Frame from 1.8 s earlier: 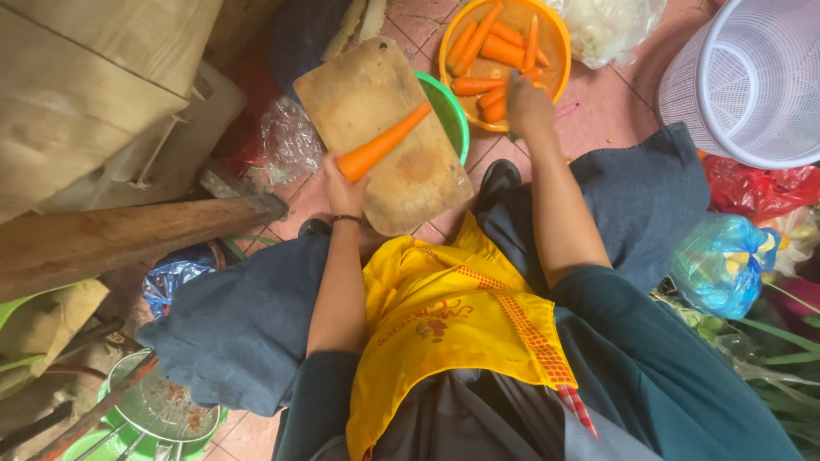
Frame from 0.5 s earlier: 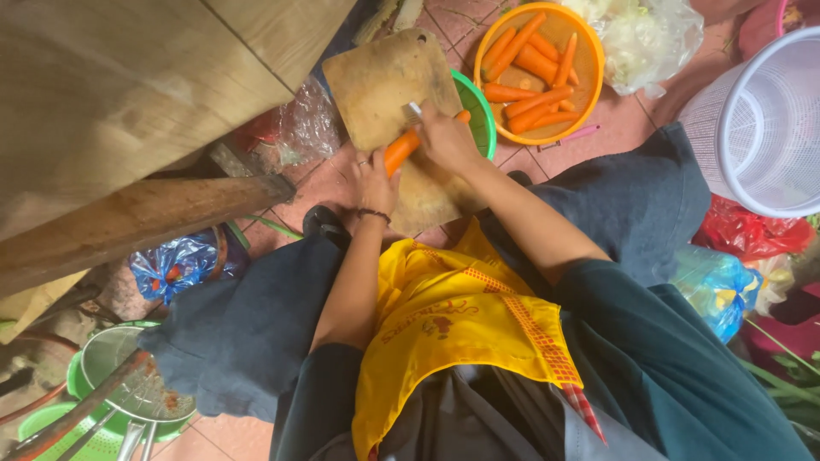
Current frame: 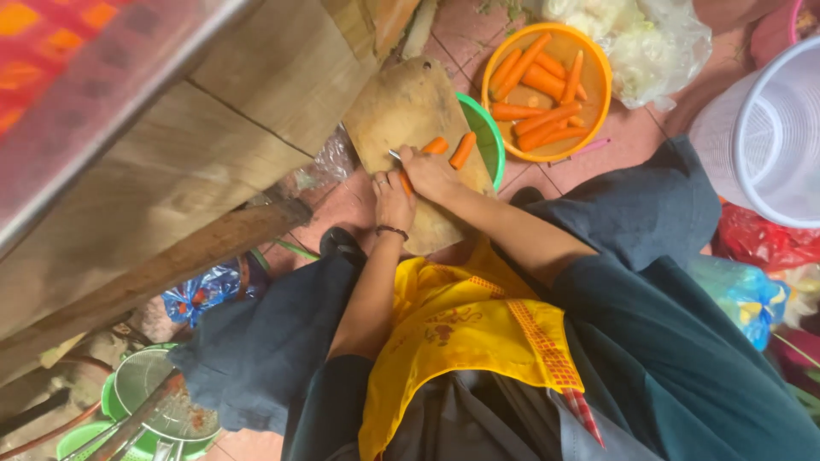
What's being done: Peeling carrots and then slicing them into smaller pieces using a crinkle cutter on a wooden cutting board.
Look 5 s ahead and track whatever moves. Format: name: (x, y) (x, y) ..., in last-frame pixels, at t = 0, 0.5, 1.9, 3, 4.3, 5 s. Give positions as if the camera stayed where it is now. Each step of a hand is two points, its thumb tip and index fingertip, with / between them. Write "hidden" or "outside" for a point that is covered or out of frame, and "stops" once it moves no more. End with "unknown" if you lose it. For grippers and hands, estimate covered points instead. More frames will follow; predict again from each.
metal crinkle cutter: (397, 156) (416, 103) (428, 165) (427, 167) (428, 160) (423, 158)
thick peeled carrot: (405, 182) (410, 179) (417, 184) (421, 180) (426, 177) (430, 171)
left hand: (414, 192)/(395, 167) (418, 191)/(402, 168) (425, 180)/(411, 177) (427, 183)/(419, 178) (428, 173)/(420, 171) (431, 176)/(424, 174)
right hand: (408, 163)/(409, 154) (420, 118)/(429, 101) (439, 184)/(441, 162) (439, 189)/(433, 159) (444, 184)/(440, 151) (442, 177)/(432, 147)

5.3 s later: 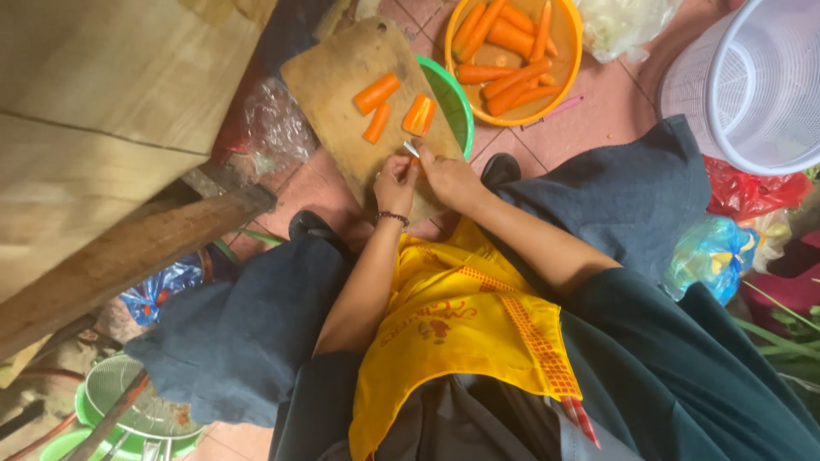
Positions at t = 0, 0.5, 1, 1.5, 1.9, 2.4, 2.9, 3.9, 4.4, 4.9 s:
metal crinkle cutter: (411, 151) (429, 146) (413, 156) (411, 152) (418, 150) (467, 98) (435, 134) (414, 139) (422, 136) (409, 148)
thick peeled carrot: (415, 164) (419, 170) (411, 166) (412, 165) (405, 175) (411, 191) (411, 191) (408, 158) (412, 167) hidden
crinkle-cut carrot slab: hidden hidden hidden hidden hidden (419, 156) (385, 147) (379, 136) stops
left hand: (415, 166)/(407, 161) (417, 169)/(408, 164) (413, 167)/(407, 165) (414, 168)/(409, 165) (411, 170)/(405, 160) (415, 162)/(401, 146) (380, 144)/(376, 134) (416, 166)/(406, 149) (413, 164)/(406, 149) (413, 163)/(409, 155)
right hand: (425, 171)/(417, 140) (435, 174)/(431, 118) (431, 179)/(416, 138) (427, 174)/(413, 138) (427, 179)/(419, 130) (460, 123)/(473, 91) (439, 153)/(449, 132) (425, 156)/(428, 139) (424, 154)/(431, 139) (421, 161)/(421, 149)

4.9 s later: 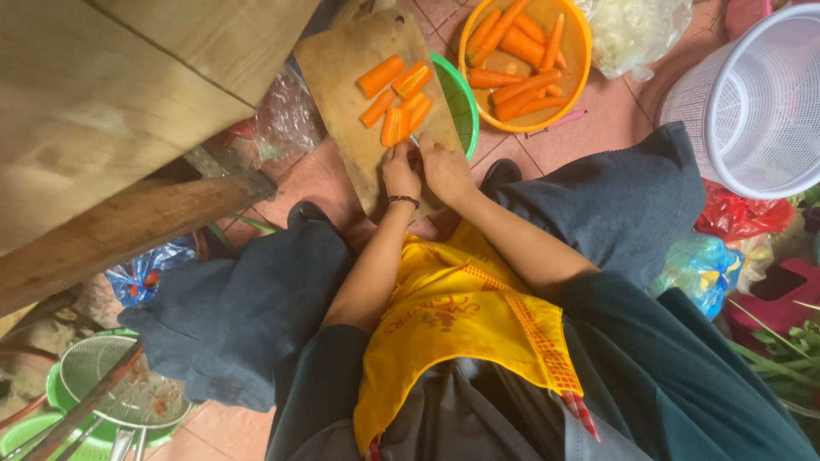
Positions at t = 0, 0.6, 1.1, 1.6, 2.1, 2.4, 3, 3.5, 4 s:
metal crinkle cutter: (415, 142) (415, 140) (415, 145) (457, 113) (431, 131) (431, 130) (426, 134) (429, 130) (423, 135)
left hand: (415, 158)/(413, 150) (415, 154)/(411, 148) (411, 155)/(408, 149) (413, 159)/(427, 140) (426, 160)/(423, 136) (425, 161)/(424, 136) (419, 162)/(425, 139) (422, 163)/(421, 144) (415, 167)/(417, 148)
right hand: (426, 156)/(427, 144) (425, 155)/(428, 143) (427, 156)/(428, 144) (456, 125)/(467, 109) (445, 147)/(443, 130) (443, 146)/(441, 129) (438, 145)/(437, 134) (435, 145)/(439, 130) (430, 152)/(432, 138)

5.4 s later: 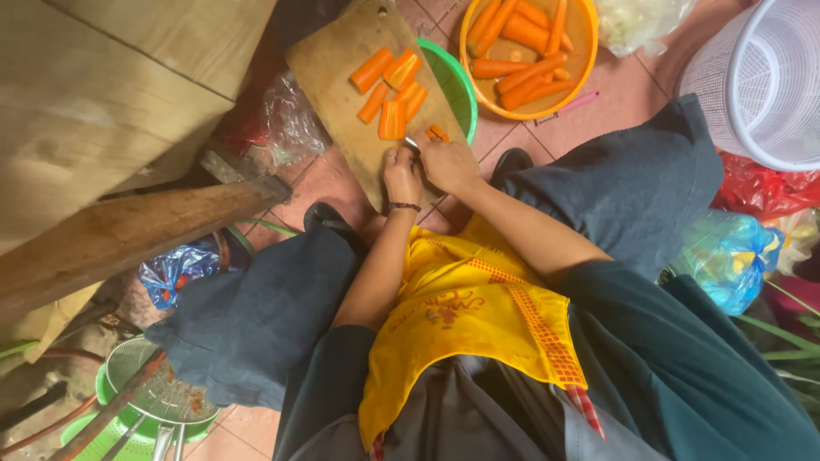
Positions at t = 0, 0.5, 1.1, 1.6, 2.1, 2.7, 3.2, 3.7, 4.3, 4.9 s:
wooden cutting board: (375, 102) (375, 104) (373, 119) (373, 119) (371, 114) (369, 110) (380, 120) (371, 117) stops
metal crinkle cutter: (413, 145) (412, 140) (419, 130) (430, 97) (467, 70) (431, 154) (431, 154) (433, 156) (428, 134) (406, 129)
crinkle-cut carrot slab: (392, 120) (392, 120) (390, 122) (387, 151) (384, 149) (391, 154) (391, 154) (391, 154) (393, 156) (403, 150)
left hand: (412, 162)/(413, 154) (381, 167)/(328, 155) (401, 139)/(386, 102) (398, 167)/(379, 133) (395, 162)/(375, 135) (357, 150)/(321, 140) (363, 158)/(341, 145) (374, 153)/(343, 135) (399, 157)/(383, 142) (407, 145)/(400, 137)
right hand: (421, 155)/(423, 140) (418, 158)/(418, 132) (429, 144)/(429, 126) (436, 115)/(441, 99) (468, 86)/(476, 68) (482, 119)/(484, 116) (477, 116)/(487, 112) (431, 144)/(452, 114) (431, 148)/(441, 128) (416, 142)/(417, 125)

